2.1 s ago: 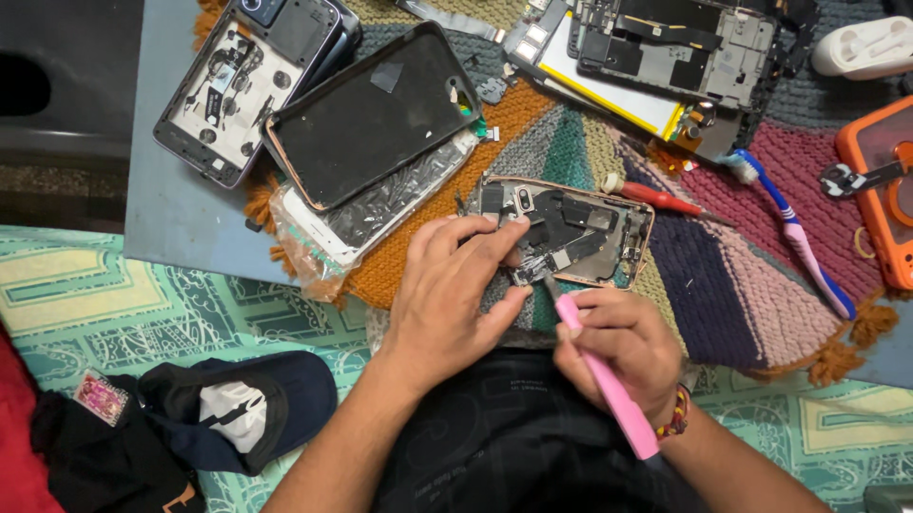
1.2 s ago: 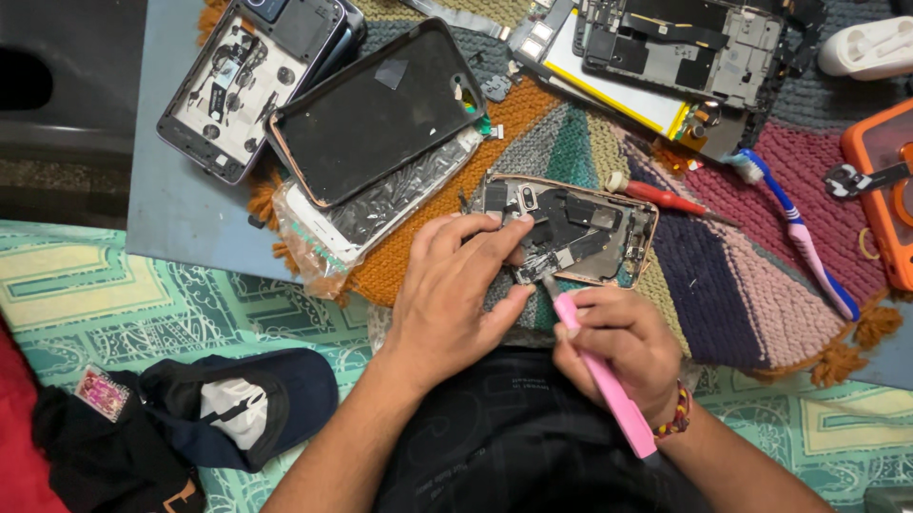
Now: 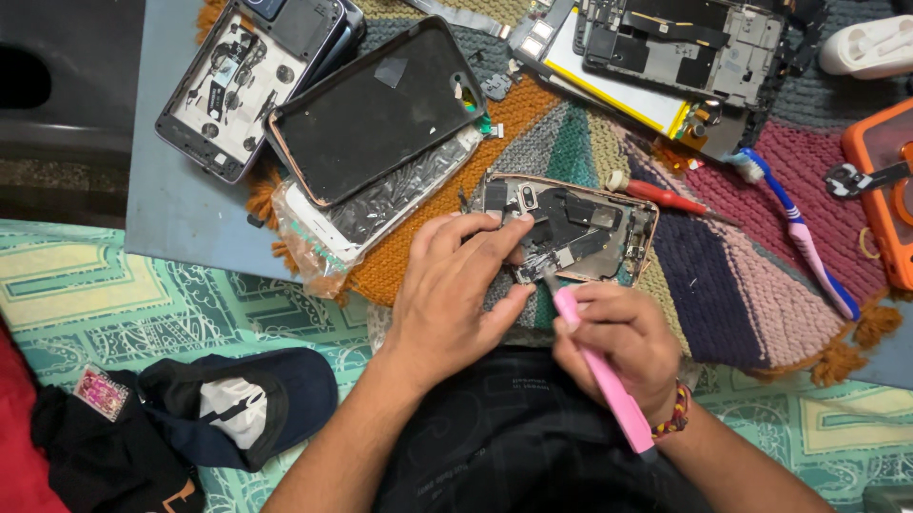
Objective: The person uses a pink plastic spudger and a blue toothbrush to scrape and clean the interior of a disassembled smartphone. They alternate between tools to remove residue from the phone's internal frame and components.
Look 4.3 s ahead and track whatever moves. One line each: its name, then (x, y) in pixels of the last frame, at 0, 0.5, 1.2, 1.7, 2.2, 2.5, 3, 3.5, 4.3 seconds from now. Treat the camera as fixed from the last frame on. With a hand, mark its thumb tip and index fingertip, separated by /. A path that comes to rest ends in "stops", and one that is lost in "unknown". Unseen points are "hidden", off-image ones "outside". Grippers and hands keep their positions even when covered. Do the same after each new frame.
pink utility knife: (601, 368) (600, 366) (602, 357) (601, 358) (603, 357) (598, 361) (618, 355) (618, 367) (613, 374)
right hand: (554, 326)/(574, 331) (554, 325)/(574, 327) (556, 318)/(577, 321) (553, 319)/(573, 322) (555, 318)/(578, 319) (552, 318)/(575, 322) (570, 310)/(595, 314) (567, 324)/(591, 330) (564, 330)/(586, 335)

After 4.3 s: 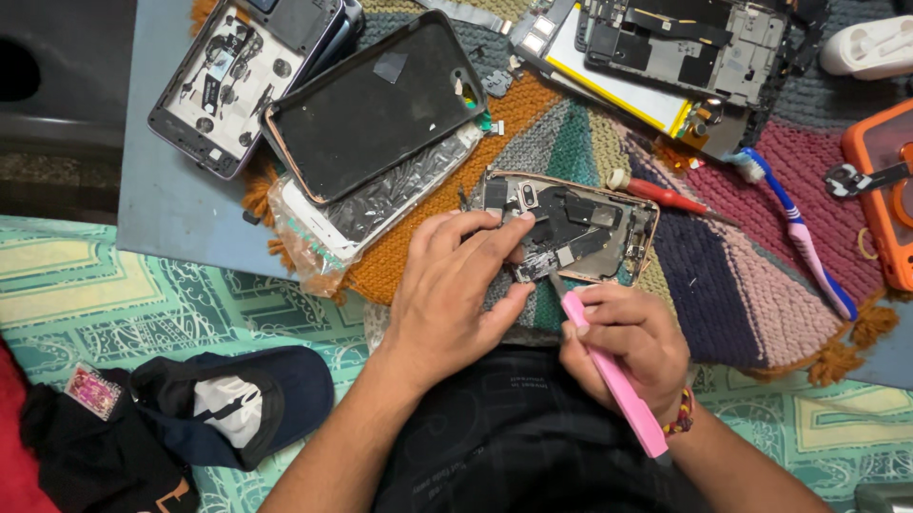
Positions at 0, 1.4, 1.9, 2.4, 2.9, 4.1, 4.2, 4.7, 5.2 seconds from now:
pink utility knife: (612, 370) (635, 366) (639, 360) (607, 362) (605, 357) (610, 359) (608, 360) (605, 360) (655, 358)
small phone logic board: (564, 254) (563, 257) (562, 274) stops
right hand: (563, 327)/(586, 332) (581, 320)/(607, 322) (576, 323)/(595, 317) (560, 341)/(564, 326) (558, 336)/(564, 324) (559, 335)/(569, 324) (557, 339)/(566, 327) (555, 341)/(559, 326) (600, 312)/(616, 307)

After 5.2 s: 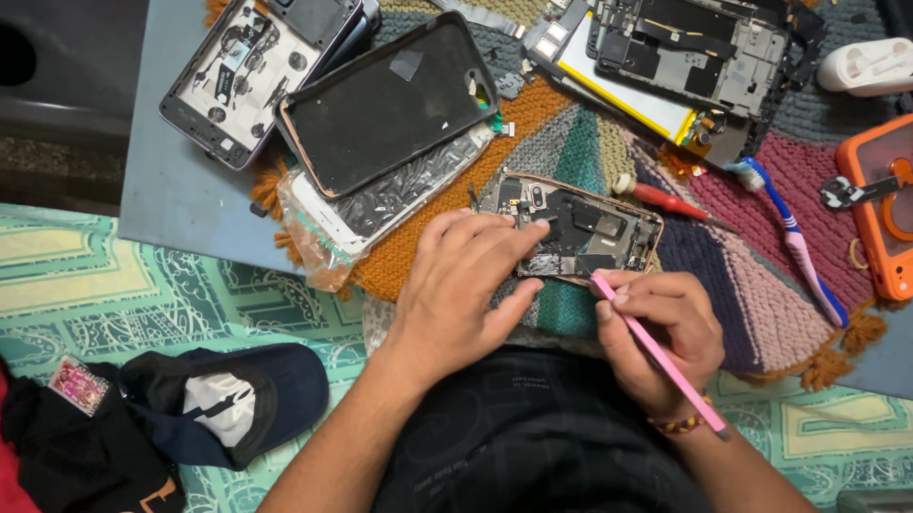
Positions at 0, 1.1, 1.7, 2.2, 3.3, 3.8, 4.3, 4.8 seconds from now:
pink utility knife: (656, 352) (675, 355) (677, 347) (670, 352) (628, 378) (626, 380) (626, 376) (615, 375)
right hand: (602, 307)/(619, 302) (609, 315)/(629, 309) (611, 309)/(632, 305) (606, 316)/(626, 310) (573, 354)/(586, 342) (570, 359)/(583, 346) stops

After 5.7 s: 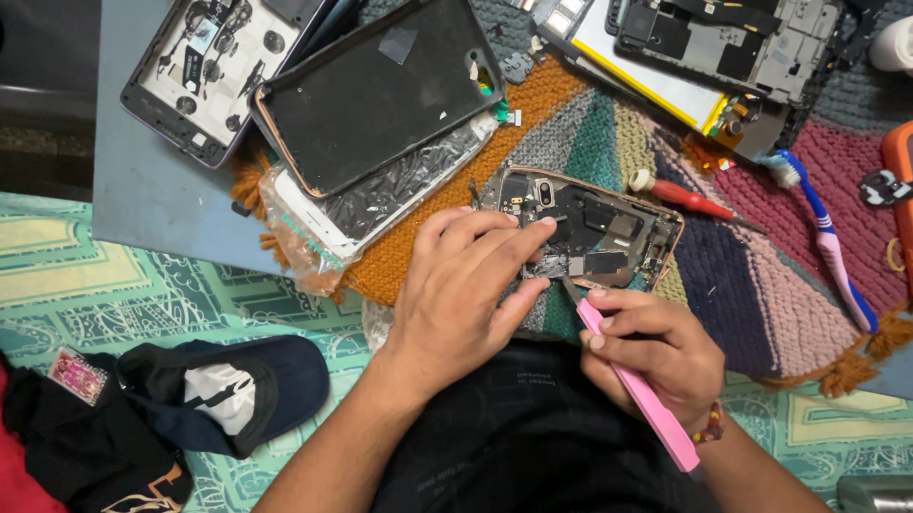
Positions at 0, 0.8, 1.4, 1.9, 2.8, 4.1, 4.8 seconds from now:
pink utility knife: (635, 380) (681, 359) (684, 360) (694, 348) (688, 352) (709, 331) (624, 371)
right hand: (576, 346)/(595, 340) (614, 313)/(639, 311) (615, 311)/(639, 312) (622, 305)/(643, 306) (618, 306)/(636, 307) (642, 289)/(659, 291) (565, 331)/(584, 328)

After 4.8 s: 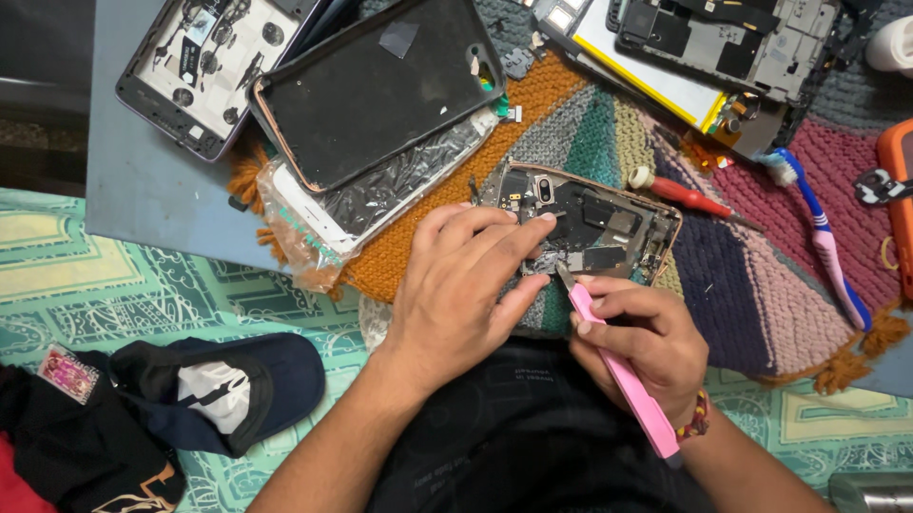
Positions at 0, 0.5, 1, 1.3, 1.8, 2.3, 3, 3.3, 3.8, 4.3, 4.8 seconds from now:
pink utility knife: (622, 369) (626, 363) (730, 349) (708, 334) (619, 368) (605, 364) (634, 364) (606, 357) (614, 364) (635, 360) (668, 325)
small phone logic board: (575, 261) (575, 261) (571, 260) (570, 257) (565, 259) (561, 258) stops
left hand: (544, 282)/(549, 217) (543, 280)/(549, 218) (547, 277)/(559, 233) (532, 286)/(569, 257) (537, 275)/(547, 218) (534, 275)/(543, 227) (530, 272)/(544, 219) (532, 276)/(541, 219) (532, 277)/(539, 220) (524, 284)/(549, 257) (531, 275)/(539, 216)
right hand: (563, 330)/(583, 326) (570, 322)/(586, 321) (690, 298)/(696, 296) (636, 302)/(656, 301) (569, 336)/(578, 337) (559, 333)/(566, 332) (574, 318)/(586, 324) (562, 321)/(565, 324) (561, 322)/(566, 327) (576, 303)/(589, 310) (592, 289)/(620, 281)

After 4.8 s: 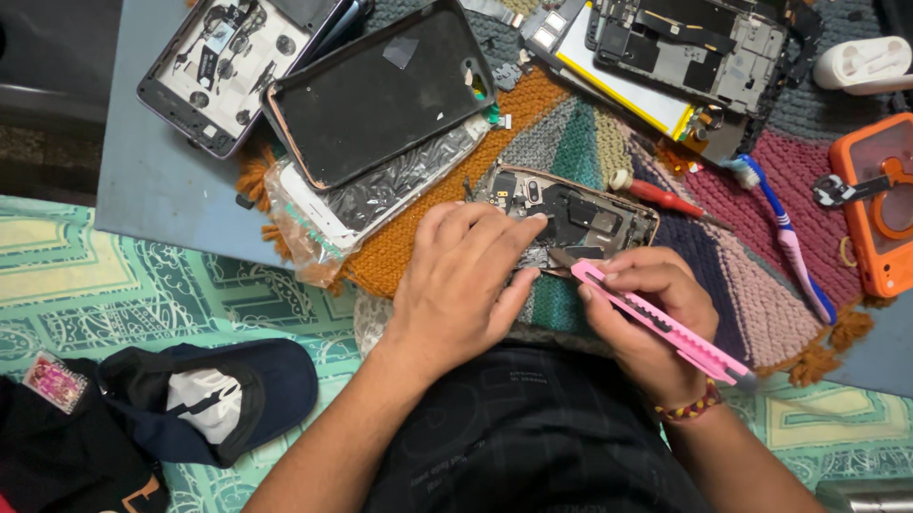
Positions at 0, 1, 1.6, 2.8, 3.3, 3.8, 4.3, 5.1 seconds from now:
pink utility knife: (658, 321) (644, 340) (647, 338) (639, 371) (625, 369) (635, 366) (632, 365) (617, 364)
left hand: (532, 275)/(539, 218) (535, 276)/(540, 222) (535, 278)/(541, 221) (537, 277)/(551, 252) stops
right hand: (587, 291)/(612, 281) (579, 303)/(602, 301) (581, 302)/(605, 302) (583, 333)/(599, 334) (577, 331)/(588, 332) (577, 327)/(596, 328) (577, 327)/(596, 328) (570, 323)/(584, 329)

